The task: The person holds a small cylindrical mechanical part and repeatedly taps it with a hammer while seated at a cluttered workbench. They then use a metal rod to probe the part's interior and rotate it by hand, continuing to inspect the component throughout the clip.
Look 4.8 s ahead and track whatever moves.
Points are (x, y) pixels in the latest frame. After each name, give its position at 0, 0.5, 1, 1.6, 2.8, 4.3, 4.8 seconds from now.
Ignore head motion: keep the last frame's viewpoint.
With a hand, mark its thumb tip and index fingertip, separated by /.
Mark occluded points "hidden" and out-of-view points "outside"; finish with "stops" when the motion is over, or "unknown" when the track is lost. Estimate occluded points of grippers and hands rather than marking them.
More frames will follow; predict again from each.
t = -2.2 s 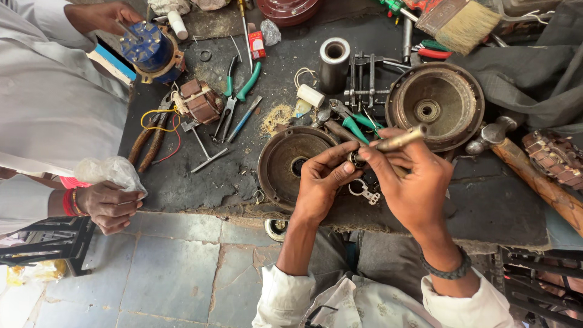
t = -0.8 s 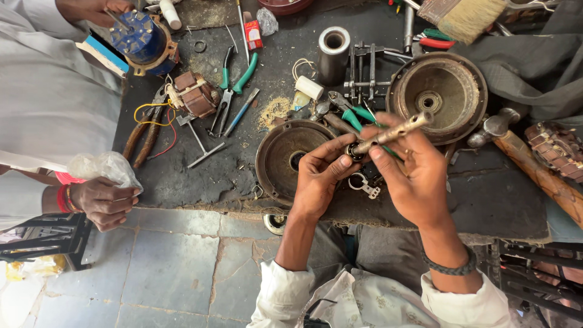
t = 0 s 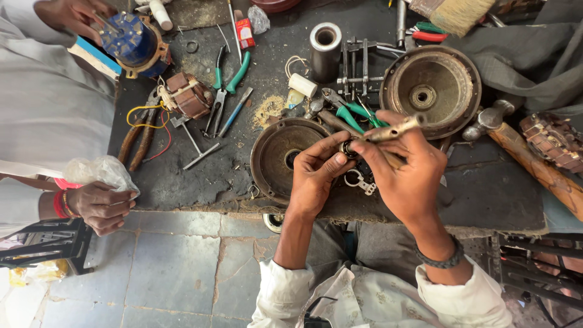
metal rod with holes: (385, 134) (387, 135) (387, 128) (389, 137) (387, 141) (387, 145) (397, 139)
right hand: (364, 142)/(379, 112) (364, 144)/(376, 111) (364, 143)/(378, 109) (363, 145)/(377, 110) (366, 146)/(378, 118) (366, 149)/(374, 135) (375, 145)/(389, 133)

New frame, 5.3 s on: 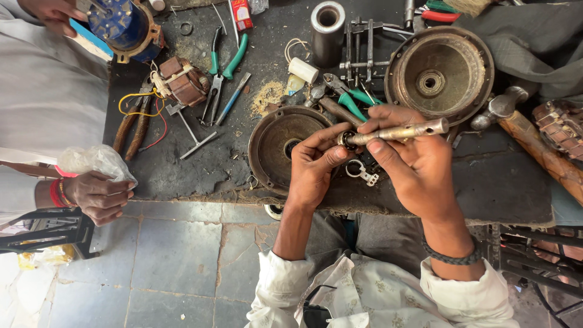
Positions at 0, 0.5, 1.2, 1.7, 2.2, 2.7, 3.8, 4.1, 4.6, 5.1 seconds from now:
metal rod with holes: (398, 133) (393, 123) (394, 128) (395, 131) (397, 125) (387, 120) (391, 134) (397, 136) stops
right hand: (372, 142)/(377, 115) (372, 136)/(384, 104) (363, 140)/(377, 102) (367, 138)/(382, 102) (366, 137)/(383, 103) (364, 141)/(376, 104) (360, 142)/(381, 112) (364, 141)/(385, 104) (367, 143)/(378, 111) (364, 142)/(380, 105)

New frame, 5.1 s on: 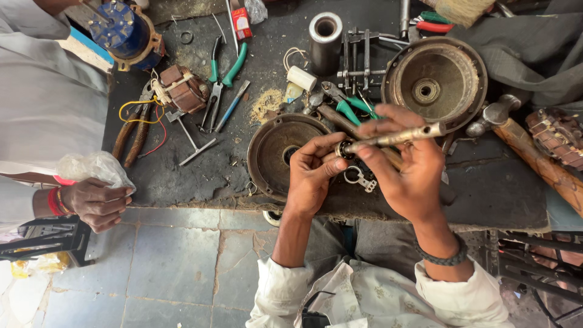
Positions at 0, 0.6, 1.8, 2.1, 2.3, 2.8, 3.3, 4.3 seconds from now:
right hand: (362, 146)/(378, 109) (361, 145)/(378, 108) (358, 147)/(372, 118) (359, 145)/(376, 110) (362, 149)/(374, 108) (369, 152)/(388, 103) (377, 140)/(433, 87) (391, 140)/(421, 94)

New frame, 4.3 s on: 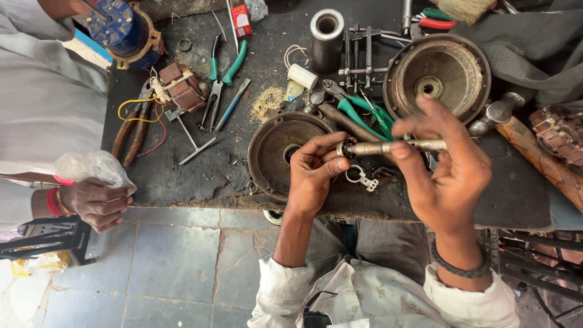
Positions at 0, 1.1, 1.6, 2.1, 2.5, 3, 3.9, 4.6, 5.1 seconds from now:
right hand: (395, 139)/(426, 92) (386, 140)/(436, 81) (389, 141)/(432, 87) (385, 135)/(429, 86) (387, 136)/(433, 83) (388, 139)/(428, 86) (388, 136)/(433, 84) (390, 138)/(421, 98) (384, 145)/(416, 105)

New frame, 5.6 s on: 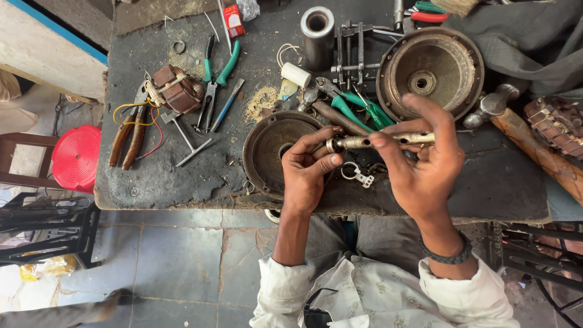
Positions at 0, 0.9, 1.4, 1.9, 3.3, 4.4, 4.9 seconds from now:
left hand: (338, 156)/(330, 130) (339, 156)/(331, 129) (339, 156)/(332, 130) (336, 154)/(328, 129) (334, 156)/(325, 131) (329, 150)/(331, 129) (324, 145)/(334, 131)
right hand: (376, 137)/(412, 96) (377, 134)/(406, 98) (377, 137)/(411, 98) (370, 137)/(408, 95) (366, 134)/(407, 87) (378, 135)/(400, 109) (394, 130)/(387, 127)

